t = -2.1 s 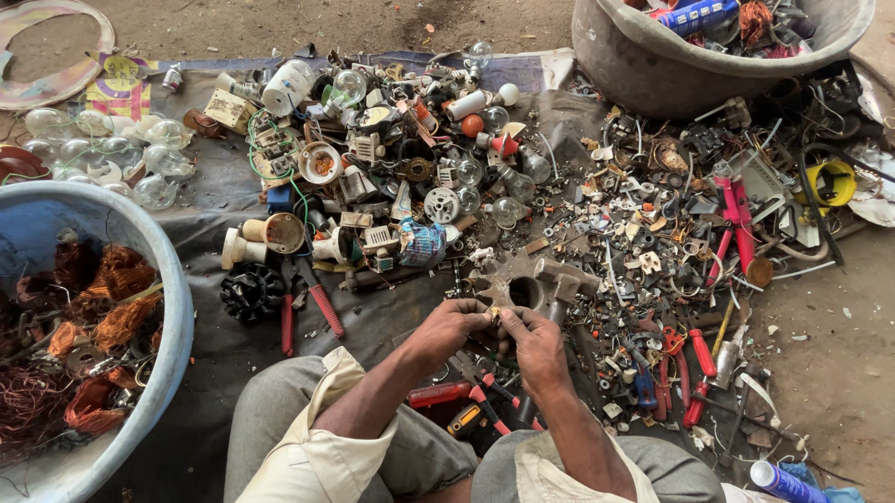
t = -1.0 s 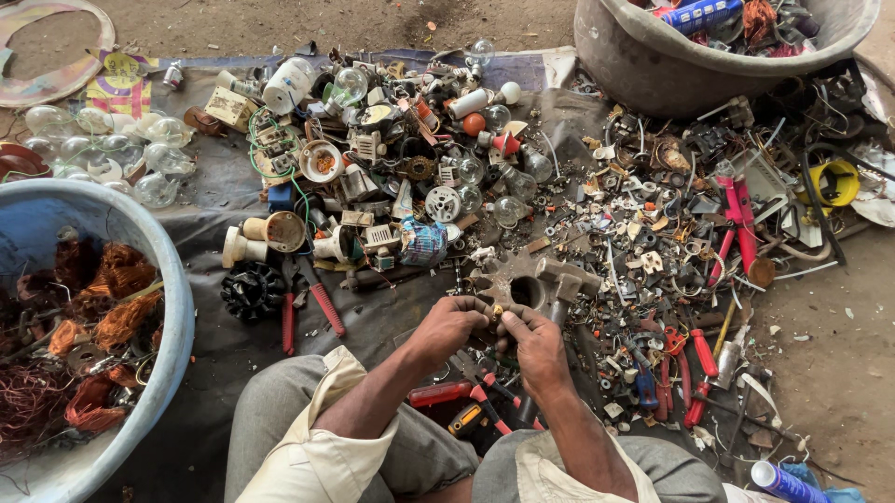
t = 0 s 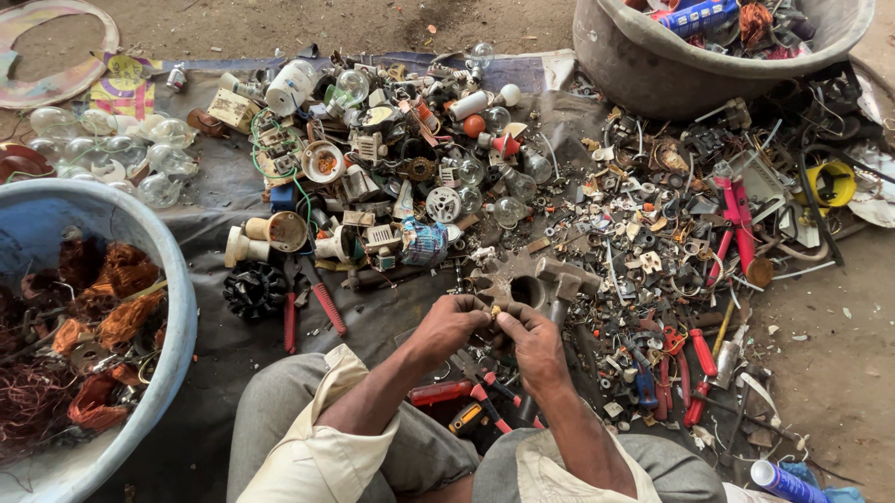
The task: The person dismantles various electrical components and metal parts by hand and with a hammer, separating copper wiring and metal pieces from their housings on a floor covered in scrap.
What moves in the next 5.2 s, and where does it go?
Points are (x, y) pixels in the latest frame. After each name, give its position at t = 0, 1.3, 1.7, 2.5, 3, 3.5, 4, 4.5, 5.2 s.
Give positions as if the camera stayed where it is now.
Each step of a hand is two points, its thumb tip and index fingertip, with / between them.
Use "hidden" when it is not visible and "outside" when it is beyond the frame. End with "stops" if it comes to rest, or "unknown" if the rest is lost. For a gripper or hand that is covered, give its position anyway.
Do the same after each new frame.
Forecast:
steel hammer: (557, 316) (551, 332) (562, 325) (533, 314) (533, 313) (540, 313) (545, 311) (550, 316) (564, 315)
small brass component: (495, 310) (491, 298) hidden hidden hidden (500, 283) (501, 282) (490, 278) (493, 279)
left hand: (490, 313)/(492, 319) (489, 300)/(486, 295) (492, 291)/(492, 281) (489, 293)/(491, 279) (493, 288)/(494, 281) (496, 285)/(494, 280) (496, 286)/(496, 279) (473, 278)/(480, 267) (474, 279)/(490, 273)
right hand: (501, 317)/(494, 309) (534, 337)/(569, 319) (549, 323)/(552, 316) (530, 345)/(551, 312) (526, 338)/(547, 306) (534, 342)/(556, 306) (538, 332)/(559, 300) (540, 340)/(563, 304) (562, 326)/(557, 313)

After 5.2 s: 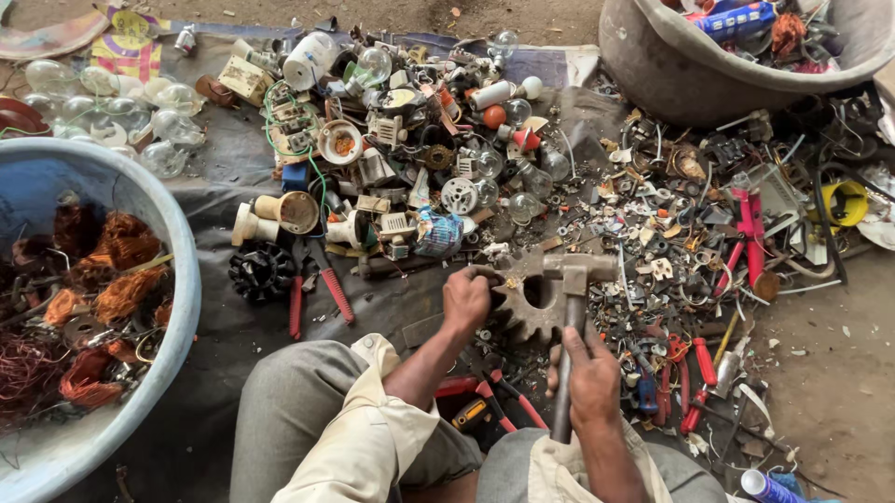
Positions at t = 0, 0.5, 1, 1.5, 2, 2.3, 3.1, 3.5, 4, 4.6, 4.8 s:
steel hammer: (573, 321) (553, 333) stops
small brass component: (499, 278) (516, 296) (536, 317) stops
left hand: (479, 277)/(495, 271) (508, 286)/(509, 277) (525, 313)/(536, 322) (525, 307)/(533, 323) (526, 309)/(533, 323) (527, 310)/(534, 321) (531, 316)/(536, 319) stops
right hand: (571, 333)/(565, 318) (540, 340)/(546, 333) (548, 328)/(543, 311) (541, 324)/(536, 313) stops

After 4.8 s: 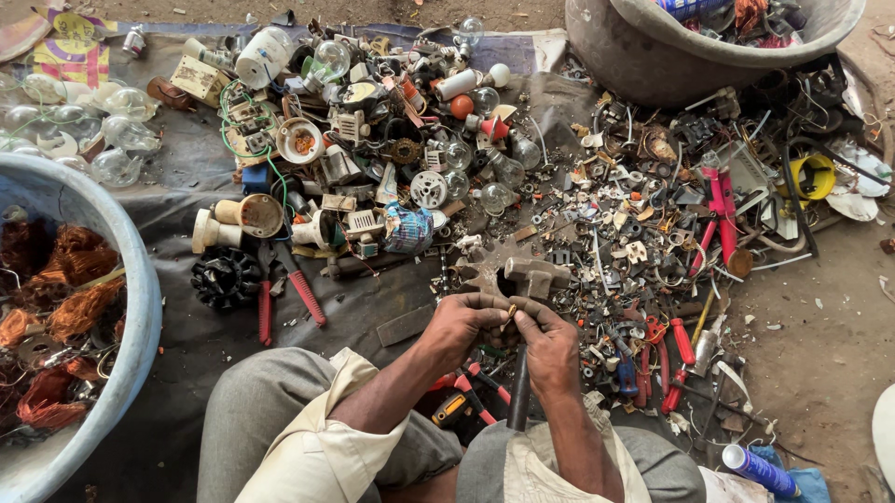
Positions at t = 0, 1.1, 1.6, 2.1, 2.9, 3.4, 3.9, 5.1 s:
left hand: (505, 312)/(510, 309) (500, 306)/(507, 308) (500, 306)/(506, 310) (502, 308)/(504, 314) (498, 305)/(503, 317) (500, 307)/(507, 310) (459, 275)/(493, 292) (384, 234)/(392, 230)
right hand: (516, 313)/(512, 300) (517, 311)/(510, 302) (520, 307)/(510, 306) (523, 306)/(513, 310) (518, 306)/(509, 307) (517, 309)/(509, 304) (535, 311)/(528, 302) (501, 326)/(499, 309)

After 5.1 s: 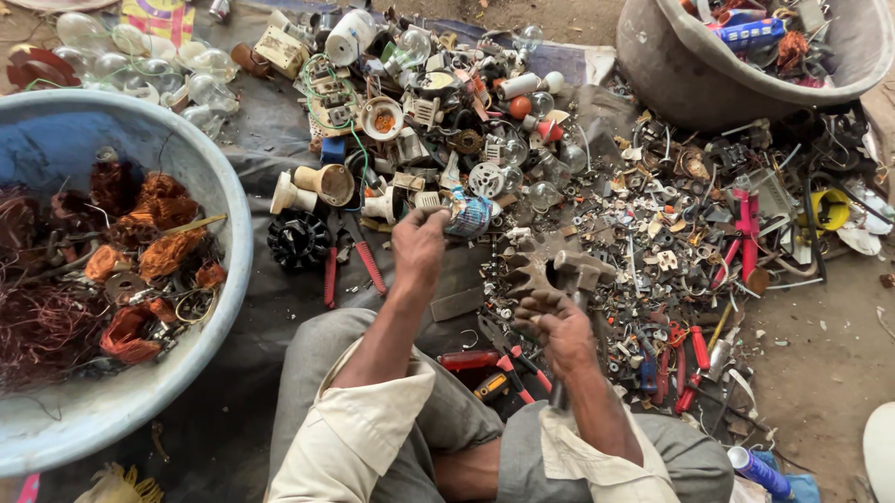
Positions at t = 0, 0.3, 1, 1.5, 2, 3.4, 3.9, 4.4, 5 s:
left hand: (445, 214)/(450, 212) (448, 210)/(453, 210) (452, 208)/(457, 208) (456, 208)/(461, 210) (461, 210)/(467, 213) (477, 239)/(480, 247) (528, 312)/(536, 302) (500, 243)/(505, 241) (506, 249)/(509, 245)
right hand: (536, 312)/(534, 297) (520, 291)/(509, 285) (497, 304)/(501, 289) (472, 291)/(481, 274) (490, 269)/(495, 282) (586, 303)/(539, 293) (598, 303)/(537, 285) (570, 305)/(544, 285) (537, 316)/(545, 285)

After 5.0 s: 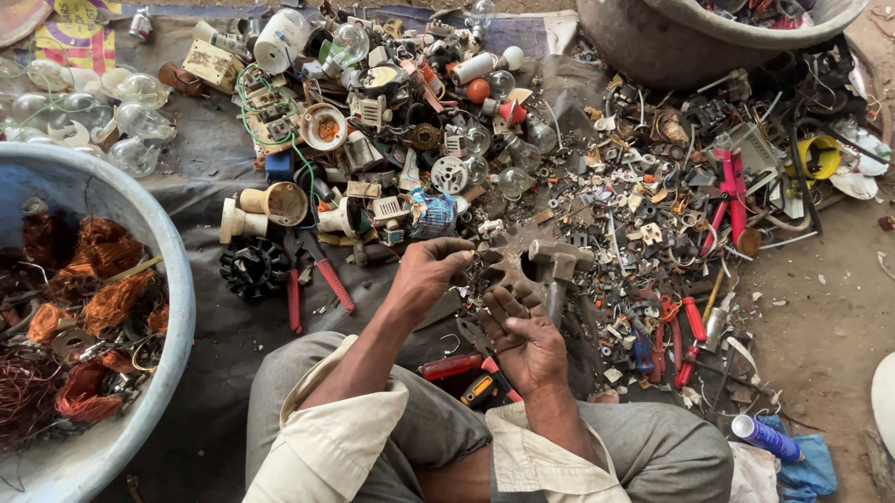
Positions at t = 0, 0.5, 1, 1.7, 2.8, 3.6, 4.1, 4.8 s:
small brass component: hidden hidden (481, 279) (491, 298) (426, 343) (371, 342) (303, 335) (103, 350)
left hand: (471, 254)/(475, 248) (469, 254)/(474, 248) (474, 269)/(482, 258) (454, 257)/(461, 253) (449, 247)/(450, 248) (467, 254)/(472, 253) stops
right hand: (512, 320)/(518, 286) (500, 327)/(521, 273) (502, 325)/(510, 278) (504, 303)/(498, 295) (440, 345)/(426, 317) (389, 339)/(382, 324) (314, 328)/(305, 312) (136, 362)/(125, 342)

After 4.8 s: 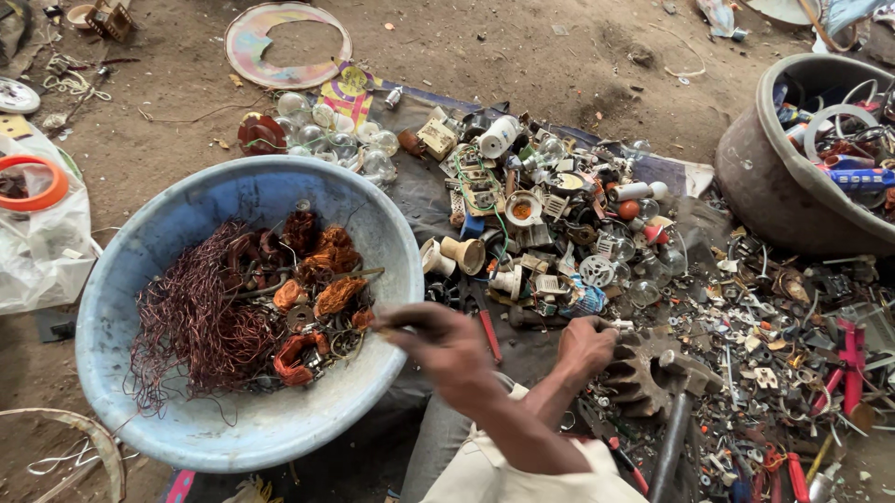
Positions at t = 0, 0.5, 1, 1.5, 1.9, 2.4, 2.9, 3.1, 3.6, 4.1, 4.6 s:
steel hammer: (678, 419) (678, 419) (678, 419) (678, 419) (678, 419) (678, 419) (678, 419) (678, 419) (678, 419) (654, 423) (668, 395)
crumpled blue printed wrapper: (587, 298) (587, 298) (587, 298) (613, 288) (621, 362) (546, 319) (621, 350) (485, 127) (385, 67) stops
clear glass light bulb: hidden hidden hidden hidden (600, 377) (643, 374) (663, 368) (655, 364) (609, 375) (601, 354) (605, 349)
left hand: (610, 337)/(611, 336) (627, 351)/(626, 352) (533, 301)/(532, 301) (595, 303)/(579, 260) (577, 328)/(569, 331) (527, 313)/(515, 301) (581, 348)/(578, 331) (460, 152)/(463, 134) (618, 395)/(607, 343) (601, 371)/(596, 331) (614, 363)/(603, 329)
right hand: (393, 340)/(386, 323) (526, 397)/(511, 382) (604, 457)/(587, 435) (665, 397)/(664, 380) (609, 405)/(619, 374) (659, 409)/(645, 386) (685, 392)/(676, 375) (677, 386)/(669, 373) (641, 401)/(636, 382) (646, 409)/(640, 412) (654, 413)/(668, 391)

